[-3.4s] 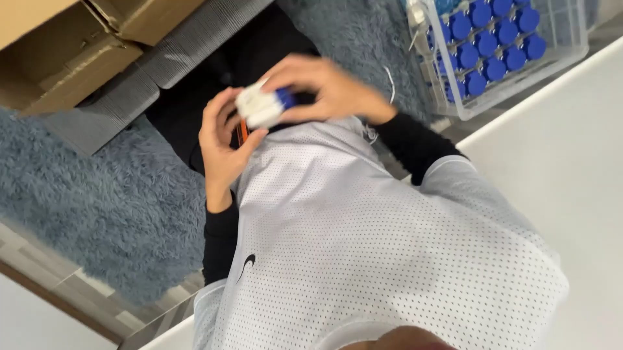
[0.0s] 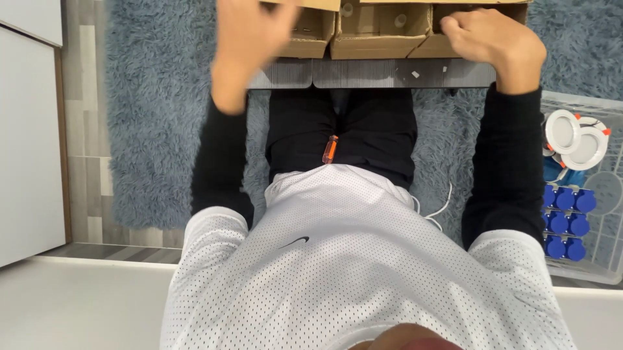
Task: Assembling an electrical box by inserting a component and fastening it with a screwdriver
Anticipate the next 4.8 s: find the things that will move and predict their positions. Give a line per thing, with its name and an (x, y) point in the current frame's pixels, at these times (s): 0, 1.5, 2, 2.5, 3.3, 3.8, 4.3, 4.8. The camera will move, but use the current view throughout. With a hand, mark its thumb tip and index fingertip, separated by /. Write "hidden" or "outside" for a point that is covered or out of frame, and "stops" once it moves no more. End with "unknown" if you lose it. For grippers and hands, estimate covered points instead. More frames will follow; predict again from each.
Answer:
black gasket ring: hidden (463, 30) (369, 100) (363, 84) (359, 70) stops
right hand: (457, 23)/(455, 34) (476, 25)/(479, 15) (379, 109)/(388, 89) (373, 95)/(375, 89) (369, 75)/(370, 72) (368, 74)/(368, 71) (370, 76)/(371, 76) (369, 83)/(368, 80)

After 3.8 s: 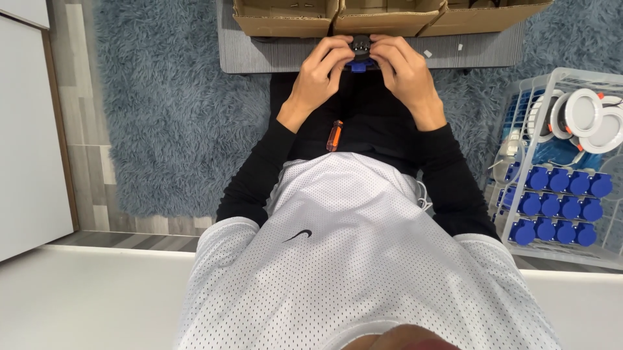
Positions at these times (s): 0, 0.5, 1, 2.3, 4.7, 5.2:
blue socket insert with lid: (360, 53) (362, 53) (361, 56) (361, 66) (344, 68) (348, 71)
black gasket ring: (360, 50) (362, 50) (361, 54) (361, 70) (347, 68) (351, 72)
left hand: (348, 59)/(354, 56) (350, 59)/(351, 58) (354, 75)/(348, 64) (365, 89)/(344, 46) (353, 96)/(341, 39) (355, 99)/(346, 44)

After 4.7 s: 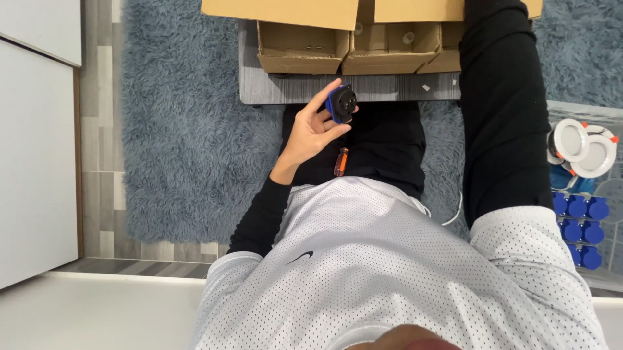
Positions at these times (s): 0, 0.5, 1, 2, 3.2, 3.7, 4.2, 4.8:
blue socket insert with lid: (341, 104) (344, 106) (336, 114) (332, 140) (354, 152) (339, 141) stops
black gasket ring: (344, 104) (347, 107) (339, 113) (340, 139) hidden hidden hidden hidden
white electrical box housing: hidden hidden hidden (375, 141) (352, 135) (342, 126) stops
left hand: (349, 127)/(337, 80) (352, 130)/(342, 83) (347, 133)/(334, 89) (346, 156)/(331, 113) (361, 160)/(355, 120) (347, 148)/(338, 114) (351, 153)/(342, 123) (351, 148)/(341, 121)

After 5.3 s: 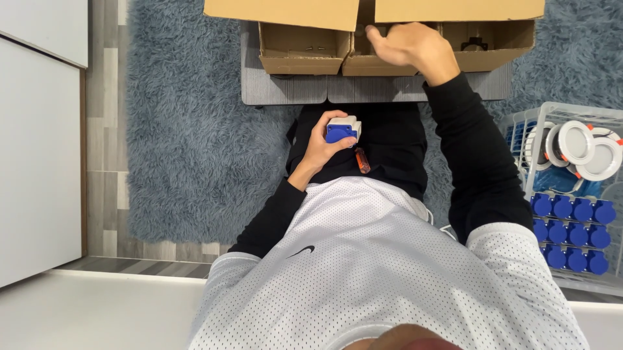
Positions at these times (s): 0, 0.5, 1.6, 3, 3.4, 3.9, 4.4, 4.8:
blue socket insert with lid: (341, 133) (340, 133) (341, 135) (355, 91) (362, 88) (365, 84) stops
white electrical box housing: (347, 123) (346, 123) (348, 124) (352, 102) (357, 101) stops
small translucent cable grommet: hidden (394, 43) (364, 131) hidden hidden hidden hidden hidden
orange-handled screwdriver: (362, 160) (362, 160) (362, 160) (364, 164) (375, 133) (404, 37) (348, 38) (362, 35)
left hand: (355, 143)/(346, 117) (355, 142)/(347, 116) (358, 137)/(349, 113) (369, 111)/(353, 75) (371, 109)/(357, 72) (374, 104)/(357, 70) (368, 105)/(346, 69) (327, 70)/(316, 54)
right hand: (374, 29)/(396, 60) (378, 58)/(379, 48) (367, 136)/(367, 128) (373, 170)/(354, 165) (375, 146)/(375, 128) (427, 32)/(450, 15) (348, 39)/(361, 15) (355, 32)/(368, 6)

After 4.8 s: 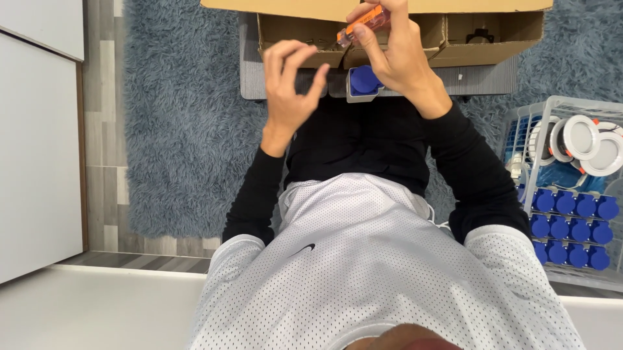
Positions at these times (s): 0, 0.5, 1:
orange-handled screwdriver: (360, 27) (368, 18) (396, 5)
left hand: (326, 65)/(314, 48) (319, 54)/(311, 36) (310, 36)/(308, 21)
right hand: (354, 25)/outside (360, 14)/(366, 0) outside

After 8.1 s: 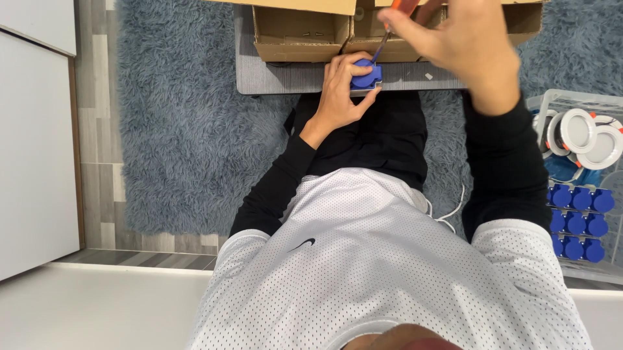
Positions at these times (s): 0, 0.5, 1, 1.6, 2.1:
orange-handled screwdriver: hidden (422, 9) (361, 12) (392, 8) (428, 8)
left hand: (378, 88)/(369, 71) (378, 88)/(369, 72) (381, 89)/(371, 68) (373, 77)/(355, 49) (301, 26)/(301, 13)

